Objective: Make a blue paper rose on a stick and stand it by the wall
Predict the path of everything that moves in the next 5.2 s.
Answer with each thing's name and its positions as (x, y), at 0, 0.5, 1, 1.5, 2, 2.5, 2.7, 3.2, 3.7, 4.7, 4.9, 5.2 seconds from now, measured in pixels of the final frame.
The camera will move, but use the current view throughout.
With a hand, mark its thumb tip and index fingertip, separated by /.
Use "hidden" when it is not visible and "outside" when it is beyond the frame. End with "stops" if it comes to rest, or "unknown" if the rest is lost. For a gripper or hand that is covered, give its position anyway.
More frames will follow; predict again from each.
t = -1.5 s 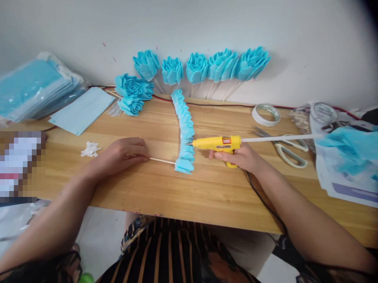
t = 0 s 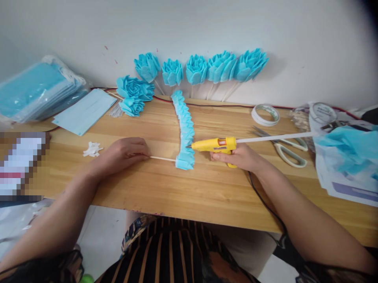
blue petal strip on a wooden stick: (186, 132) (186, 132) (186, 131) (186, 131) (186, 132) (186, 133) (187, 134) (187, 141) stops

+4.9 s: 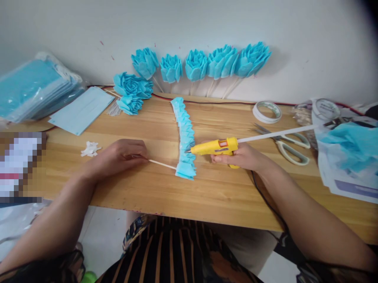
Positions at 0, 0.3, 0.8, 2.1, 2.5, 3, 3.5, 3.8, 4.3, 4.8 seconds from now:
right hand: (212, 160)/(208, 156) (212, 160)/(209, 157) (212, 159)/(208, 155) (212, 160)/(210, 157) (212, 160)/(209, 156) (213, 161)/(207, 156) (213, 162)/(205, 156) (214, 168)/(211, 165) (216, 166)/(213, 166) (216, 164)/(214, 163)

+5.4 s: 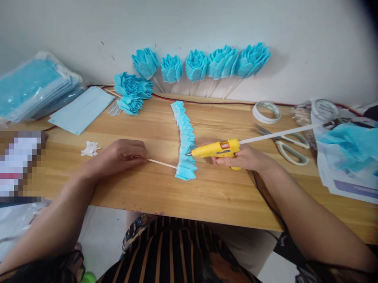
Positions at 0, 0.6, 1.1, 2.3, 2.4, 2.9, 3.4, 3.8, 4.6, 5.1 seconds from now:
yellow hot glue gun: (219, 149) (222, 127) (222, 132) (221, 136) (221, 135) (227, 129) stops
blue petal strip on a wooden stick: (187, 141) (186, 140) (186, 140) (188, 136) (188, 137) (191, 132) (188, 135) (189, 135) (190, 132) (189, 127)
left hand: (148, 158)/(147, 163) (147, 157)/(146, 162) (147, 155)/(146, 161) (152, 149)/(149, 154) (154, 146)/(150, 149) (153, 141)/(149, 145) (153, 137)/(152, 137) (165, 102)/(163, 106) (169, 97)/(169, 99) (173, 90)/(173, 95)
right hand: (215, 162)/(212, 160) (216, 137)/(213, 141) (219, 143)/(214, 147) (217, 146)/(213, 152) (217, 145)/(213, 150) (221, 138)/(218, 144) (219, 140)/(215, 146) stops

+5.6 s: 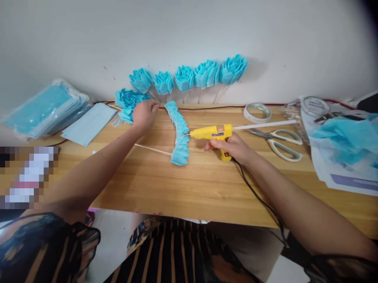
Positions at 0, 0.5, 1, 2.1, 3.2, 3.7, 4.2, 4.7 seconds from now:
yellow hot glue gun: (213, 133) (214, 132) (214, 133) (216, 129) (212, 135) (209, 141) stops
left hand: (157, 105)/(159, 105) (155, 110)/(158, 110) (163, 107)/(164, 107) (158, 126)/(161, 125) (154, 148)/(155, 150) (155, 148)/(152, 154) stops
right hand: (209, 141)/(208, 147) (209, 141)/(207, 146) (210, 142)/(207, 146) (211, 137)/(208, 141) (206, 142)/(206, 148) (204, 149)/(206, 154) (202, 150)/(199, 150) (202, 150)/(198, 149)

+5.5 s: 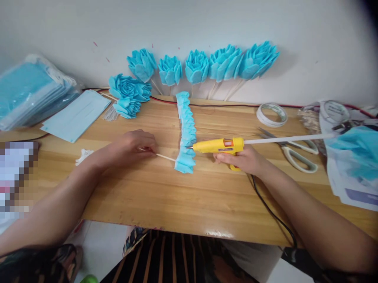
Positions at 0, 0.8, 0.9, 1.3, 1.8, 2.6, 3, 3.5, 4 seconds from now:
right hand: (214, 157)/(215, 161) (215, 155)/(216, 160) (215, 155)/(216, 160) (216, 154)/(215, 158) (212, 156)/(212, 158) (210, 158)/(204, 156) (210, 157)/(200, 151) (209, 158)/(204, 156) (209, 158)/(204, 155)

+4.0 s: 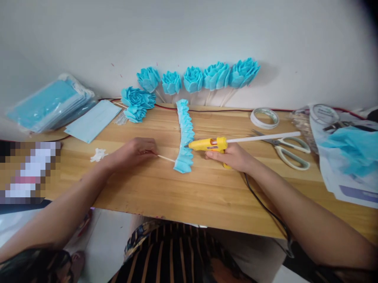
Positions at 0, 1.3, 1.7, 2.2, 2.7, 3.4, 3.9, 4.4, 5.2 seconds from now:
right hand: (204, 154)/(201, 153) (206, 153)/(197, 148) (207, 154)/(205, 155) (211, 148)/(206, 154) (209, 148)/(206, 155) (208, 150)/(206, 154) stops

